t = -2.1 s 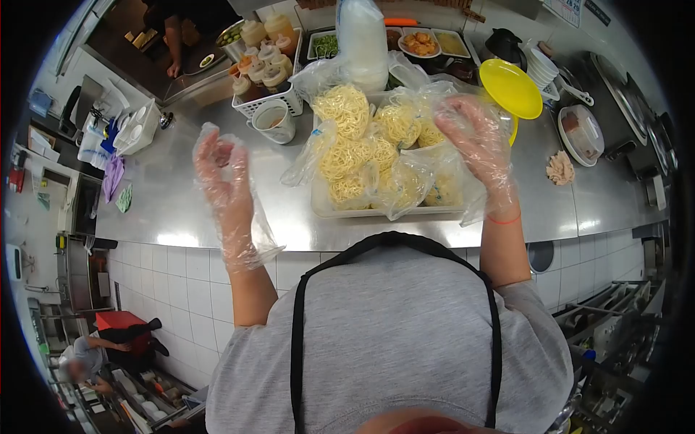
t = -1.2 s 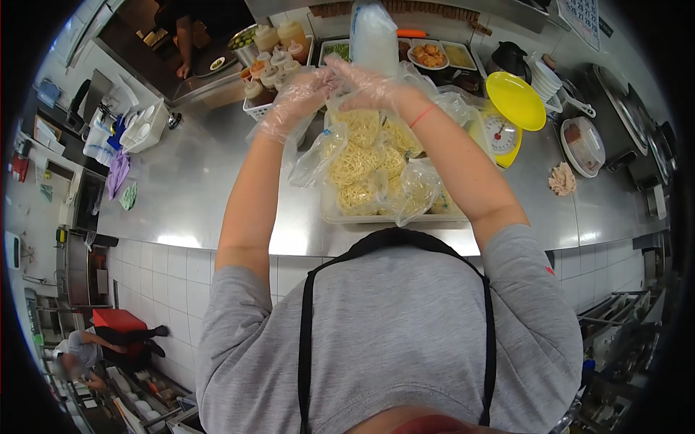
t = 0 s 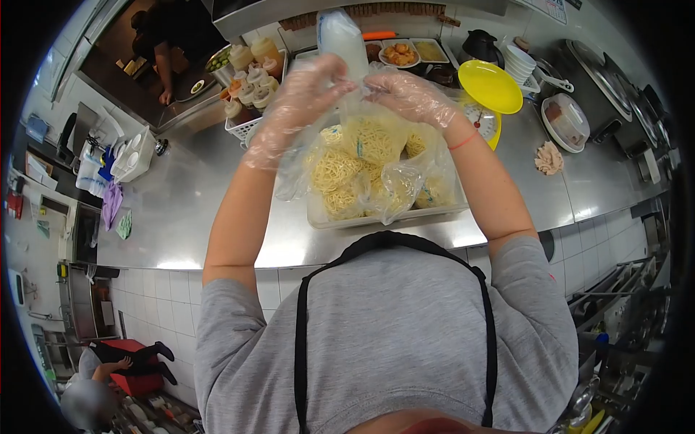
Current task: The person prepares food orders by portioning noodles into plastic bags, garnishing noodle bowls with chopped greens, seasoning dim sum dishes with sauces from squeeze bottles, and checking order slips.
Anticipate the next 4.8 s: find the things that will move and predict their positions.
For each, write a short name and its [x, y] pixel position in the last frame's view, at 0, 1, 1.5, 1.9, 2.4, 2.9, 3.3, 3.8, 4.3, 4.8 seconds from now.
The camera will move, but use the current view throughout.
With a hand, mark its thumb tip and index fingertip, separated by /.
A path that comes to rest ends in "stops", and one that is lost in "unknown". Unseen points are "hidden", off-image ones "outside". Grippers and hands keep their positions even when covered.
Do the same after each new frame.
clear plastic bag of noodles: [375, 138] [316, 108] [375, 166] [372, 174] [372, 174] [373, 172] [370, 170] [369, 169] [370, 172] [368, 176]
clear plastic bag of noodles: [419, 141] [419, 141] [425, 125] [496, 81] [507, 69] [440, 108] [433, 139] stops
clear plastic bag of noodles: [384, 130] [384, 130] [384, 130] [384, 130] [384, 130] [384, 130] [384, 130] [410, 106] [395, 128] [393, 137]
left hand: [357, 91]/[343, 77] [298, 65]/[302, 62] [348, 126]/[349, 128] [350, 189]/[350, 188] [349, 199]/[349, 195] [351, 205]/[349, 194] [353, 202]/[353, 194] [351, 201]/[351, 194] [352, 203]/[352, 195] [339, 206]/[338, 199]
right hand: [368, 98]/[365, 81] [433, 121]/[454, 87] [429, 109]/[437, 102] [521, 50]/[515, 45] [529, 42]/[528, 42] [466, 72]/[458, 77] [395, 116]/[397, 82] [439, 89]/[436, 82] [393, 101]/[392, 93] [372, 108]/[373, 104]

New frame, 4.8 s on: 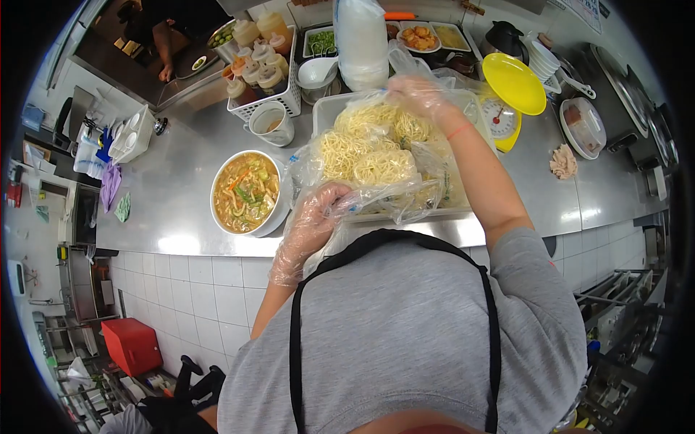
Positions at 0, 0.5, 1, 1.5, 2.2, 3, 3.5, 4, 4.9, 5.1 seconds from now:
clear plastic bag of noodles: [383, 170] [360, 154] [266, 148] [267, 181] [323, 184] [317, 189] [350, 155] [346, 156] [339, 156] [341, 154]
clear plastic bag of noodles: [341, 154] [340, 157] [339, 160] [457, 87] [520, 71] [522, 100] [524, 100] [526, 96] [529, 91] [529, 91]
left hand: [352, 205]/[351, 197] [306, 151]/[304, 146] [175, 122]/[167, 107] [190, 150]/[173, 136] [266, 155]/[255, 137] [265, 158]/[257, 139] [323, 138]/[319, 130] unknown
right hand: [390, 96]/[391, 91] [411, 91]/[411, 85] [332, 153]/[329, 137] [487, 66]/[482, 46] [535, 72]/[539, 64] [536, 124]/[553, 81] [544, 123]/[561, 98] unknown

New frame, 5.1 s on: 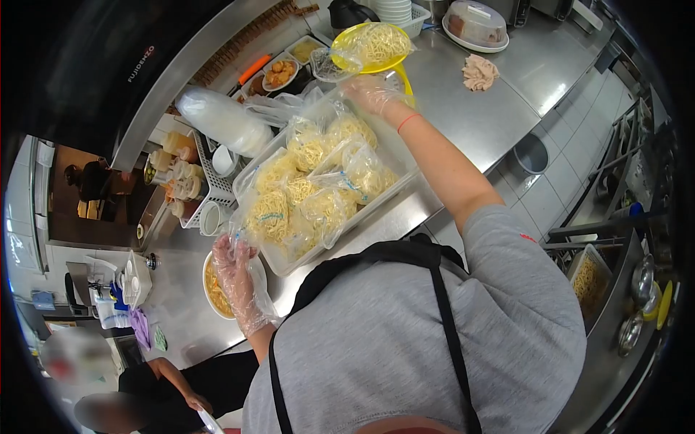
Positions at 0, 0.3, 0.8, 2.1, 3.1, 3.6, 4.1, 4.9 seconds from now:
left hand: [242, 243]/[231, 235] [244, 242]/[235, 234] [239, 245]/[224, 235] [270, 246]/[270, 236] [259, 288]/[253, 295] [245, 383]/[250, 376] [324, 419]/[319, 421] [329, 423]/[333, 426]
right hand: [348, 88]/[349, 86] [312, 113]/[314, 112] [352, 67]/[354, 44] [312, 231]/[300, 225] [281, 288]/[257, 280] [266, 387]/[253, 383] [187, 149]/[190, 142] [219, 119]/[222, 116]

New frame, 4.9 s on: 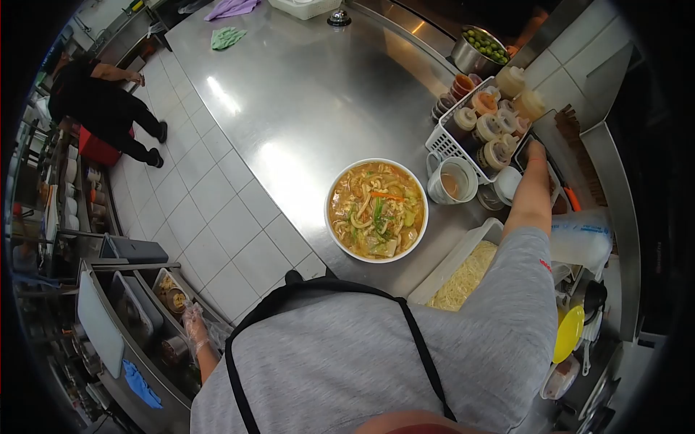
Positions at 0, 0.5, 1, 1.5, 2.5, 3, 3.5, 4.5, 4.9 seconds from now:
left hand: [193, 308]/[189, 307] [204, 306]/[201, 303] [205, 250]/[204, 252] [210, 279]/[210, 277] [210, 311]/[208, 312] [215, 314]/[213, 317] [223, 296]/[221, 297] [223, 280]/[218, 276] [188, 247]/[186, 246]
right hand: [530, 144]/[530, 144] [545, 124]/[546, 121] [395, 201]/[387, 194] [468, 162]/[467, 156] [542, 175]/[545, 183] [558, 177]/[559, 183] [553, 131]/[550, 126] [416, 262]/[416, 258] [379, 255]/[386, 248]

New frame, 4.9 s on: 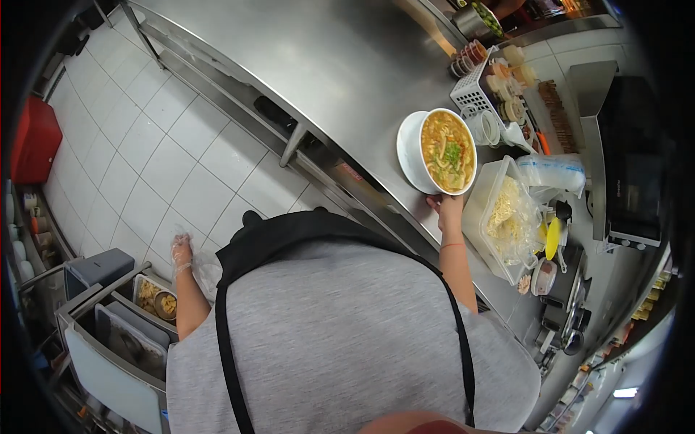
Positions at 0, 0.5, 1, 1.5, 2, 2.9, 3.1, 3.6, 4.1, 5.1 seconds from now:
white bowl of noodle soup on a plate: [446, 152] [441, 126] [419, 61] [400, 29] [400, 29] [400, 29] [400, 29] [400, 29] [400, 22] [415, 13]
green cloth: outside outside outside outside outside [367, 27] [361, 12] [351, 9] outside outside
left hand: [187, 235]/[181, 235] [177, 243]/[173, 244] [151, 174]/[148, 180] [132, 146]/[131, 152] [141, 134]/[136, 139] [166, 93]/[163, 97] [156, 106]/[154, 109] [167, 94]/[163, 98] [160, 98]/[161, 97] [137, 191]/[137, 191]
right hand: [443, 188]/[445, 182] [448, 157]/[448, 153] [446, 79]/[441, 78] outside outside [387, 37]/[394, 34] [370, 23]/[378, 19] [328, 12]/[331, 15] [373, 49]/[367, 45] [389, 23]/[384, 21]

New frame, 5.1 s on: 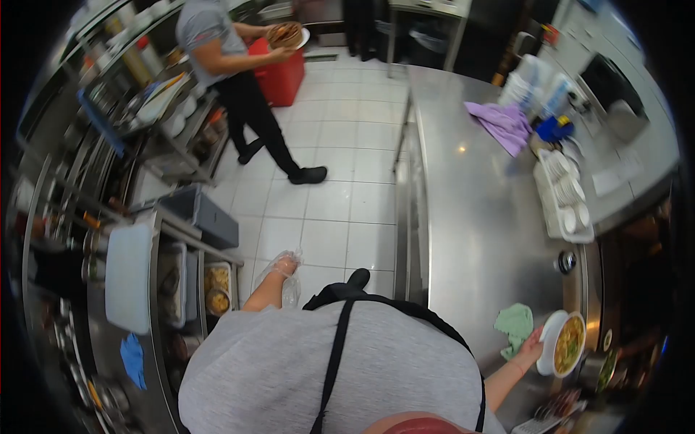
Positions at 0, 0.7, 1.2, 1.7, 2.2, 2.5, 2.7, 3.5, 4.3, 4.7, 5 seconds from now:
green cloth: [515, 327] [504, 407] [496, 419] stops
bamboo steamer of dim sum on a plate: [286, 38] [286, 38] [286, 38] [480, 161] [478, 162] [493, 190] [506, 228] outside hidden hidden hidden
left hand: [294, 265]/[294, 262] [362, 244]/[360, 237] [360, 254]/[356, 249] [344, 216]/[342, 218] [403, 151]/[401, 156] [430, 156]/[428, 158] [456, 165]/[457, 168] unknown
right hand: [544, 339]/[544, 331] [505, 404]/[505, 403] [504, 256]/[500, 255] [490, 189]/[490, 192] [493, 192]/[492, 195] [511, 222]/[510, 220] [522, 263]/[521, 257] outside unknown

